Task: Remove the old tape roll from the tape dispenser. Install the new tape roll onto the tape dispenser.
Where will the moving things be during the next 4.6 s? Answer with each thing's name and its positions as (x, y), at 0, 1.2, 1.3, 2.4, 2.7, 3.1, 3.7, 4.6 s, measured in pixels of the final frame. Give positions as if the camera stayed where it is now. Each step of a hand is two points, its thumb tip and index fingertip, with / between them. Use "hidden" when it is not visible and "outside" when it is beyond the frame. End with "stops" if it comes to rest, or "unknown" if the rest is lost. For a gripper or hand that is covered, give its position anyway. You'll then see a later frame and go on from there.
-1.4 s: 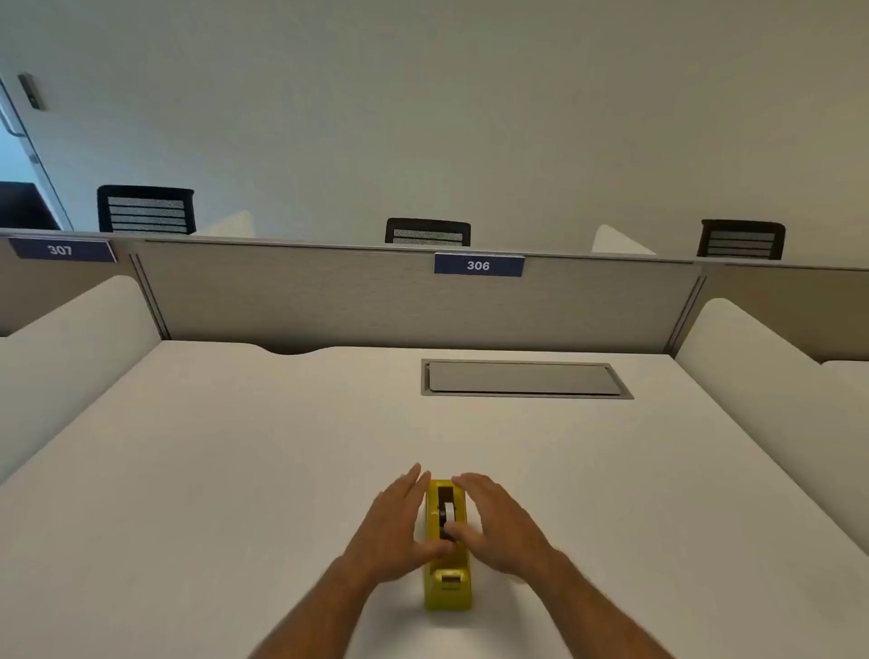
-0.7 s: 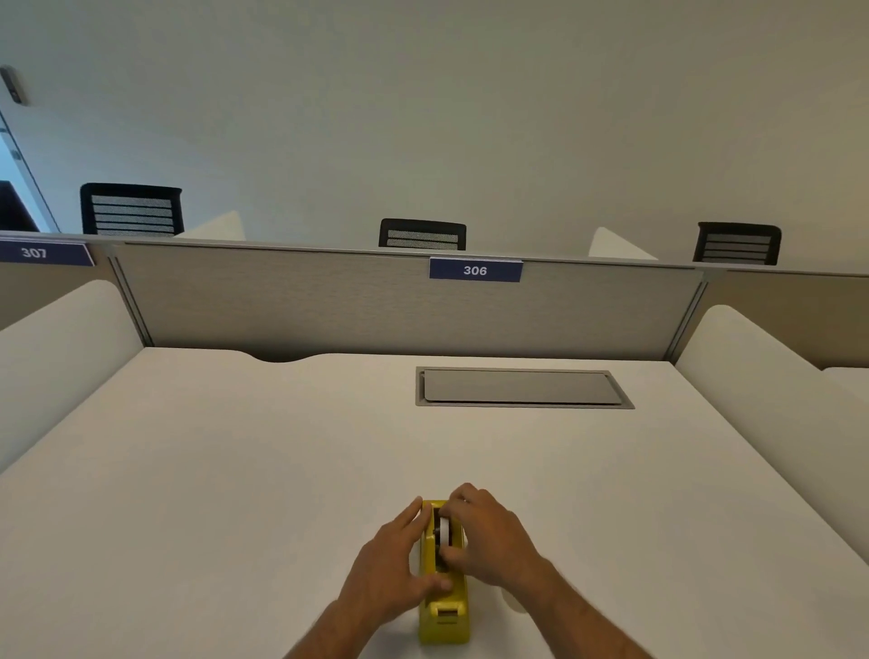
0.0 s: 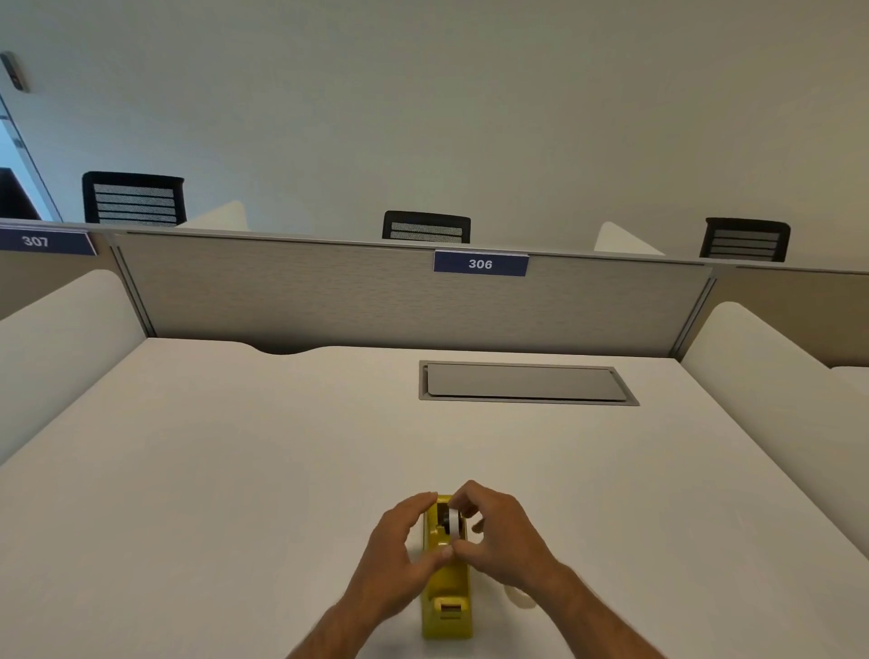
white empty tape roll: (454, 522) (454, 509) (456, 508) (485, 507) (518, 521) (517, 541) (515, 540) hidden
clear tape roll: (519, 597) (519, 597) (519, 597) (519, 597) (519, 597) (519, 597) (521, 577) (500, 534)
left hand: (457, 547)/(437, 491) (451, 510)/(461, 494) (453, 509)/(461, 492) (456, 522)/(448, 494) (452, 522)/(446, 492) (453, 526)/(450, 497) (454, 526)/(451, 498) (461, 528)/(460, 501)
right hand: (443, 545)/(447, 509) (455, 517)/(453, 496) (453, 518)/(453, 497) (485, 496)/(486, 488) (531, 518)/(520, 515) (530, 539)/(526, 536) (498, 597)/(518, 556) (490, 535)/(487, 512)

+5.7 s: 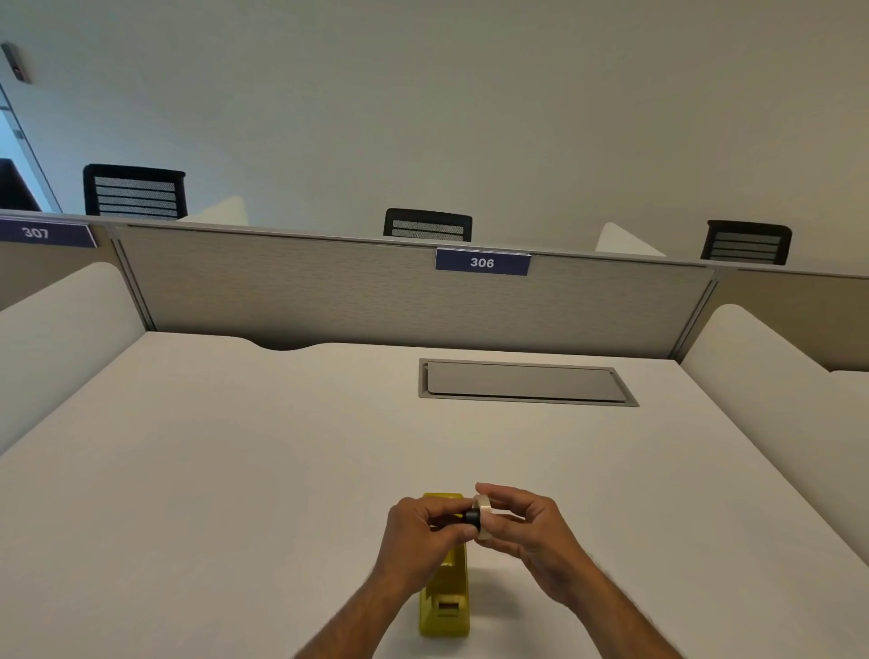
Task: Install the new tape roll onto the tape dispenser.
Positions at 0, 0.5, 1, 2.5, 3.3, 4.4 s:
black dispenser spindle: (472, 518) (466, 514) (452, 523) (442, 528) (441, 525) (439, 535)
clear tape roll: (483, 516) (475, 514) (459, 524) (448, 529) (449, 527) (446, 537)
left hand: (474, 525)/(479, 499) (467, 524)/(474, 498) (450, 530)/(455, 504) (438, 530)/(433, 481) (443, 525)/(436, 474) (465, 574)/(435, 486)
right hand: (477, 519)/(475, 490) (470, 532)/(475, 497) (464, 529)/(460, 512) (450, 534)/(450, 518) (446, 530)/(448, 517) (442, 547)/(436, 510)

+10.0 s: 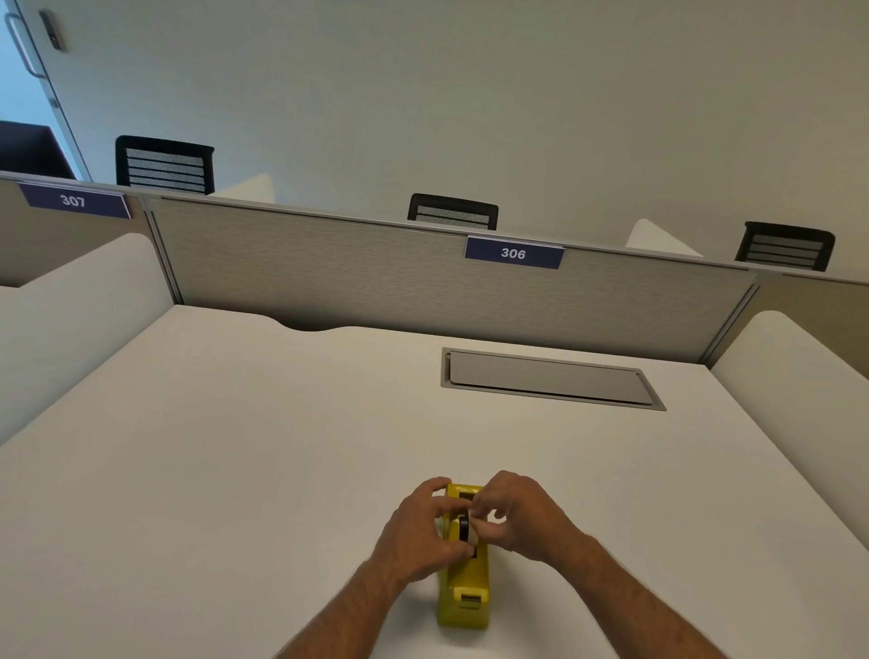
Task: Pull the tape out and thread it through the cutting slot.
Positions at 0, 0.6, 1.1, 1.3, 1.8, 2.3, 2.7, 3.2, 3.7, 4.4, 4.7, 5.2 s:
right hand: (469, 523)/(467, 516) (468, 528)/(466, 517) (470, 529)/(467, 513) (468, 542)/(468, 515) (471, 516)/(466, 509) (467, 527)/(466, 515) (466, 529)/(465, 514) (471, 520)/(467, 513) (471, 521)/(468, 513) (469, 521)/(468, 513) (469, 529)/(469, 513) (476, 545)/(472, 533)

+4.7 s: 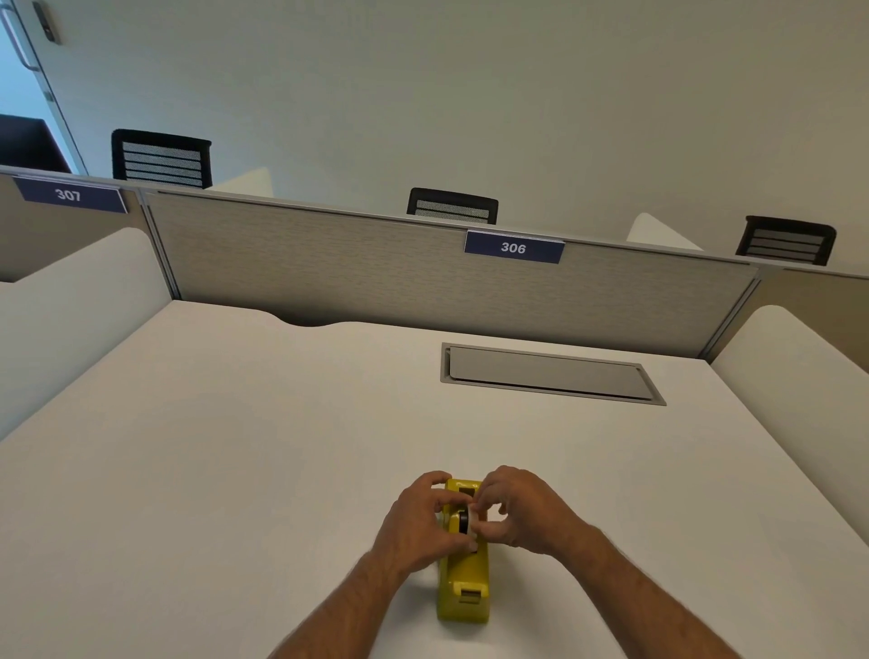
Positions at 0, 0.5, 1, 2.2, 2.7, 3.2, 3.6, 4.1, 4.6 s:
left hand: (484, 549)/(472, 499) (482, 541)/(470, 495) (483, 543)/(470, 496) (484, 544)/(470, 495) (483, 544)/(471, 497) (483, 543)/(469, 493) (482, 543)/(469, 494) (467, 543)/(467, 482) (473, 541)/(466, 481)
right hand: (469, 524)/(469, 509) (476, 540)/(472, 528) (474, 537)/(472, 522) (473, 537)/(470, 529) (475, 538)/(470, 525) (475, 539)/(469, 525) (474, 539)/(470, 527) (465, 544)/(467, 499) (463, 534)/(462, 494)

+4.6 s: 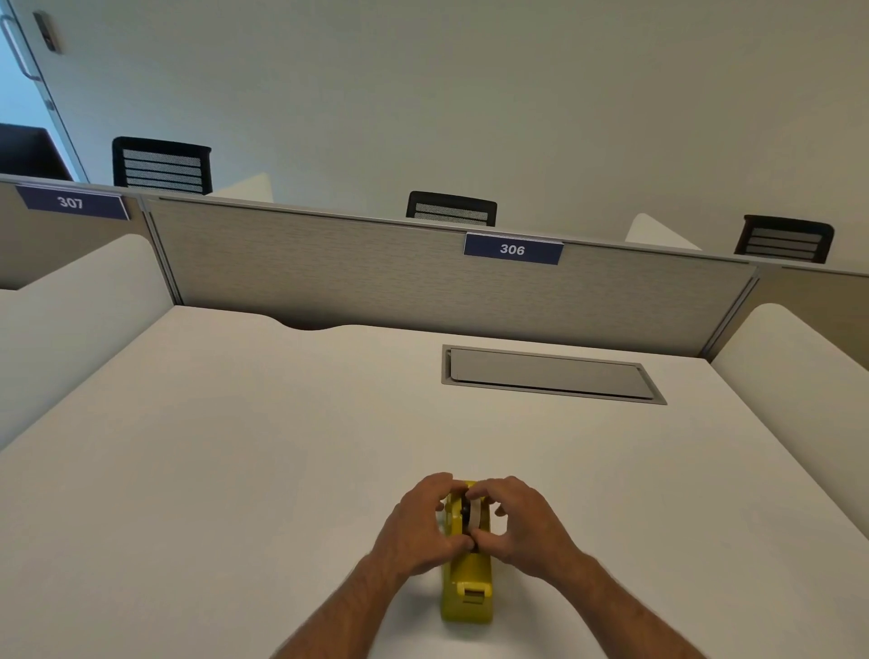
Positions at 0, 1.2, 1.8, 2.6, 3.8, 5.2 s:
clear tape roll: (475, 514) (474, 491) (479, 497) (472, 510) (473, 514) (474, 521)
left hand: (476, 542)/(468, 482) (459, 494)/(466, 464) (467, 511)/(475, 488) (465, 515)/(471, 491) (482, 541)/(475, 482) (485, 539)/(477, 491)
right hand: (467, 534)/(465, 495) (484, 509)/(475, 485) (476, 522)/(473, 491) (473, 515)/(467, 498) (469, 527)/(461, 498) (470, 519)/(465, 515)

